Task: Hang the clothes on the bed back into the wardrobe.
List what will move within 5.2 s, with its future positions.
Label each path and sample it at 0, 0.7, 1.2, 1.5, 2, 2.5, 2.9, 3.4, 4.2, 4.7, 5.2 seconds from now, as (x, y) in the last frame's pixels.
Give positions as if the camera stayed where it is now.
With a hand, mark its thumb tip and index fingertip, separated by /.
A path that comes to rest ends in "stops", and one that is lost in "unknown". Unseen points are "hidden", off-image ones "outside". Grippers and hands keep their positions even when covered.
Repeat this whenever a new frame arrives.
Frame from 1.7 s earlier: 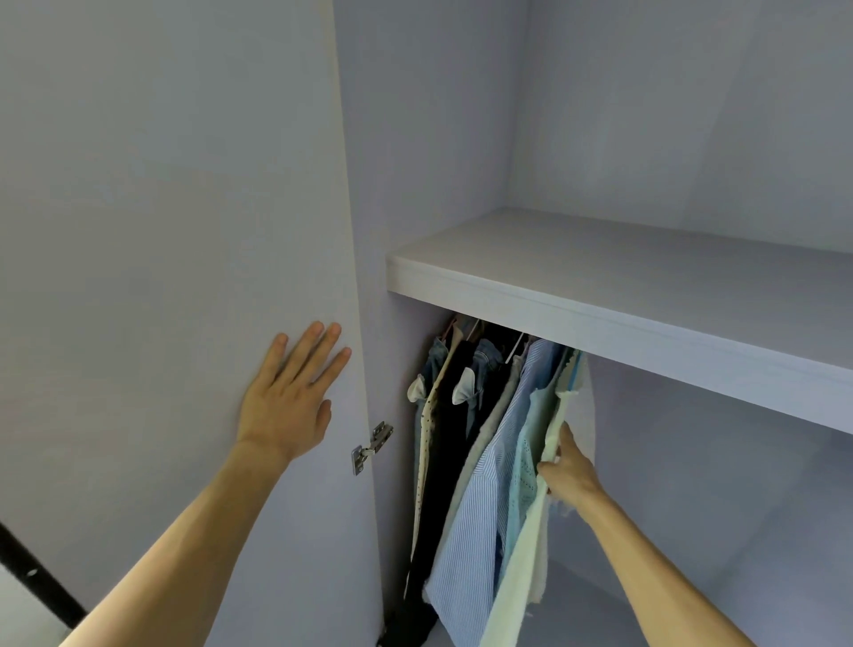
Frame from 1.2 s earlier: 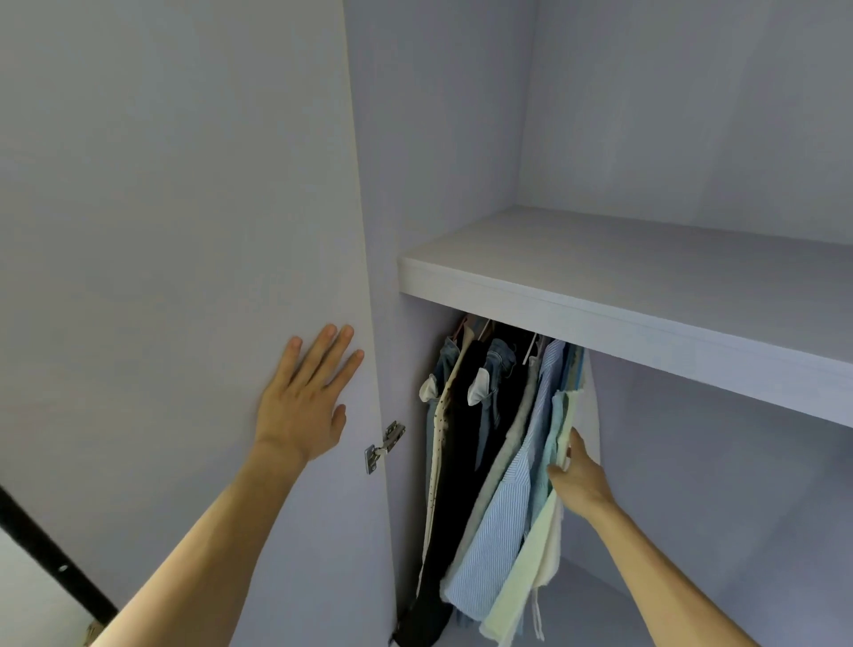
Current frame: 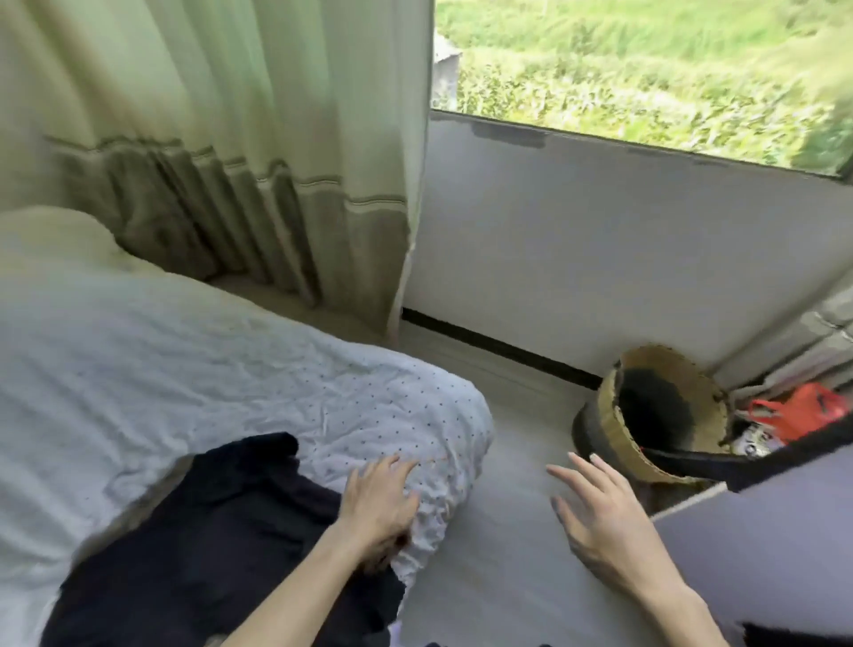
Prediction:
black fur-trimmed jacket on pink hanger: (200, 560) (200, 560) (200, 560) (200, 560) (200, 560) (209, 559) (210, 554) (269, 580) (742, 630) outside outside
left hand: (414, 489)/(416, 454) (273, 626)/(253, 598) outside (144, 641)/(140, 631) (93, 554)/(72, 543) (97, 557)/(87, 556) (146, 560)/(149, 551) (241, 485)/(251, 471) (779, 545)/(771, 520) outside outside
right hand: (550, 491)/(546, 461) (379, 511)/(359, 492) (285, 533)/(270, 524) (233, 513)/(228, 506) (240, 513)/(236, 494) (247, 519)/(251, 499) (155, 525)/(187, 530) (299, 483)/(297, 478) outside/(852, 580) outside outside

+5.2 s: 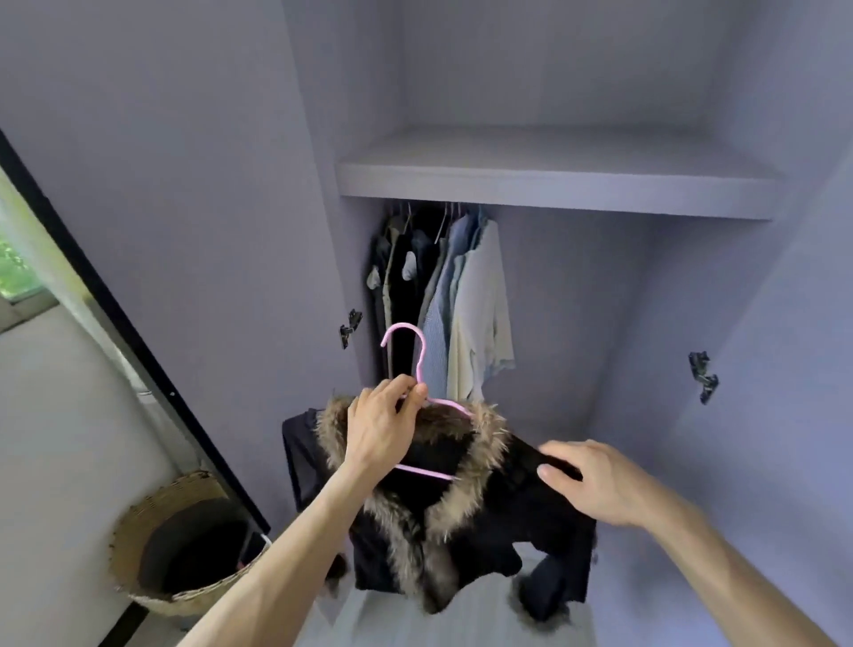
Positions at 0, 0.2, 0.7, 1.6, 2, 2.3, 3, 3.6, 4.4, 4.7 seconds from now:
black fur-trimmed jacket on pink hanger: (460, 500) (471, 483) (511, 512) (507, 314) (494, 314) (487, 312) (489, 298) stops
left hand: (419, 380)/(420, 398) (434, 362)/(436, 381) (472, 362)/(469, 350) (314, 276)/(305, 236) (319, 270)/(307, 231) (320, 270)/(310, 230) (324, 374)/(306, 333) outside unknown
right hand: (542, 464)/(533, 451) (573, 470)/(571, 482) (528, 494)/(525, 490) (498, 277)/(504, 272) (497, 291)/(503, 286) (483, 294)/(493, 273) (460, 318)/(455, 296) outside outside outside

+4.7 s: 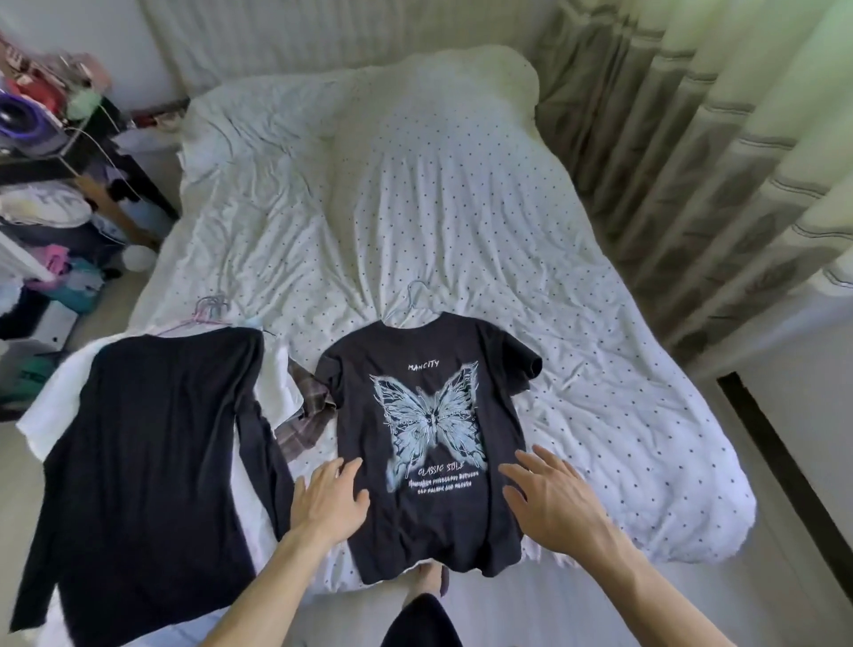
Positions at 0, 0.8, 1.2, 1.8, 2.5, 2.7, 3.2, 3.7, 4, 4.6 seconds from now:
black butterfly T-shirt on blue hanger: (429, 427) (429, 427) (428, 423) (438, 435) outside outside outside outside outside hidden
left hand: (364, 485)/(356, 453) (373, 347)/(370, 329) (373, 326)/(366, 325) (450, 390)/(440, 386) outside outside unknown
right hand: (507, 479)/(499, 457) (450, 402)/(457, 381) (457, 412)/(460, 391) (459, 362)/(462, 370) outside outside unknown

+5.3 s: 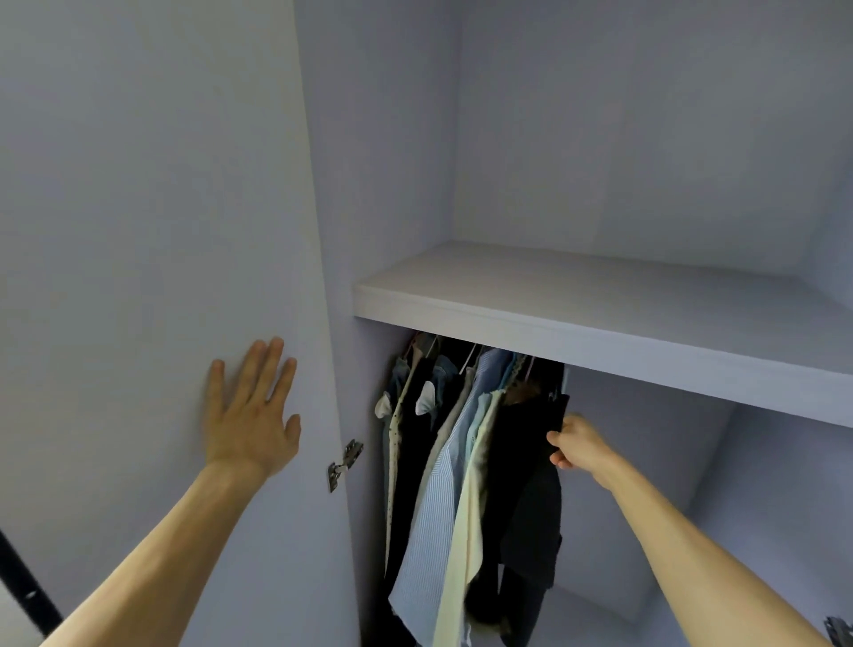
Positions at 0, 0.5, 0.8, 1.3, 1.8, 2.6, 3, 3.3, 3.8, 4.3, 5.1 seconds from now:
black butterfly T-shirt on blue hanger: (540, 500) (530, 501) (529, 487) (521, 478) (515, 508) stops
left hand: (293, 417)/(282, 358) (292, 414)/(289, 357) (291, 415)/(289, 356) (300, 459)/(291, 404) outside unknown
right hand: (553, 434)/(554, 431) (541, 453)/(558, 424) (519, 449)/(528, 412) (500, 461)/(516, 422) outside unknown

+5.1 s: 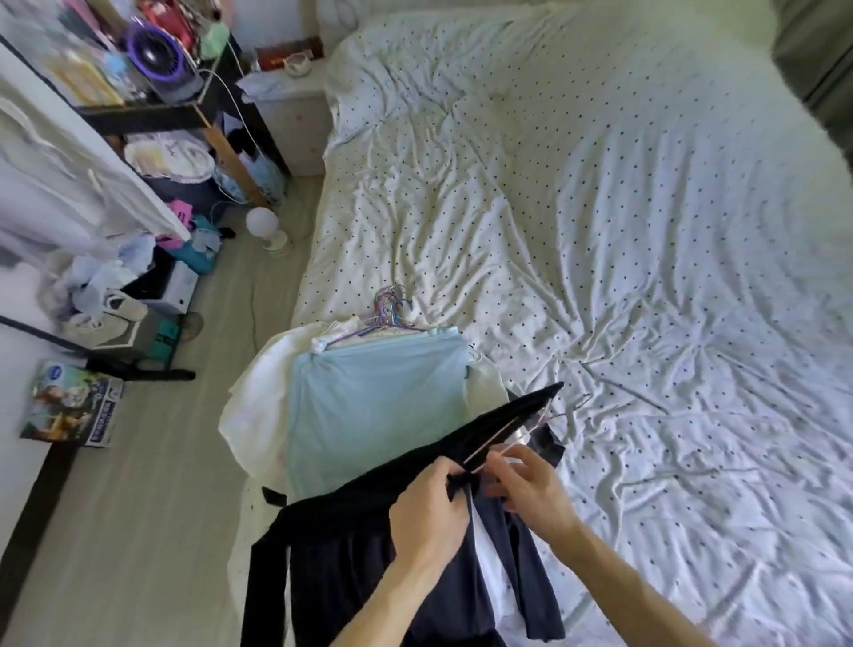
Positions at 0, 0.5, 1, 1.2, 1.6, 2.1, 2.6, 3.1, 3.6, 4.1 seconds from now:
black long-sleeved top on pink hanger: (386, 547) outside outside outside hidden hidden hidden hidden hidden hidden
left hand: (460, 486)/(460, 472) outside unknown
right hand: (489, 452)/(488, 461) outside unknown

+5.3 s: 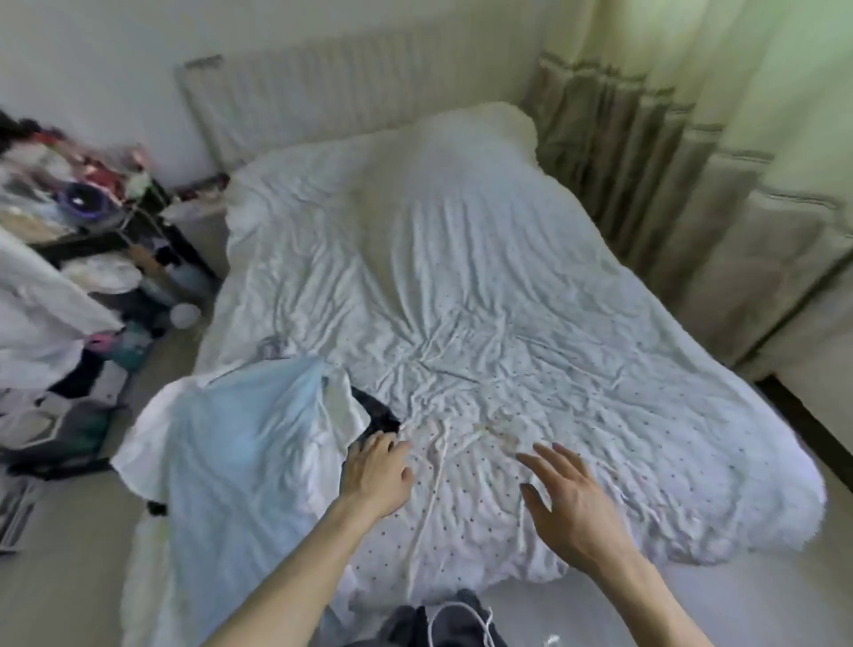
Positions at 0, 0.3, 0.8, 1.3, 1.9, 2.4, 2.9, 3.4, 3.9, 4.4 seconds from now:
light blue dress on purple hanger: (247, 480) (247, 480) (247, 480) (247, 480) (247, 480) (265, 481) (270, 491) (574, 580) outside outside
left hand: (407, 463)/(411, 439) (284, 527)/(278, 496) (257, 578)/(241, 548) (218, 470)/(216, 453) (206, 389)/(200, 377) (212, 393)/(201, 405) (329, 427)/(318, 420) (688, 412)/(694, 371) unknown
right hand: (521, 481)/(515, 448) (396, 479)/(384, 453) (364, 510)/(349, 488) (289, 437)/(285, 422) (274, 434)/(277, 410) (261, 417)/(274, 412) (311, 405)/(325, 408) (718, 555)/(713, 557) unknown

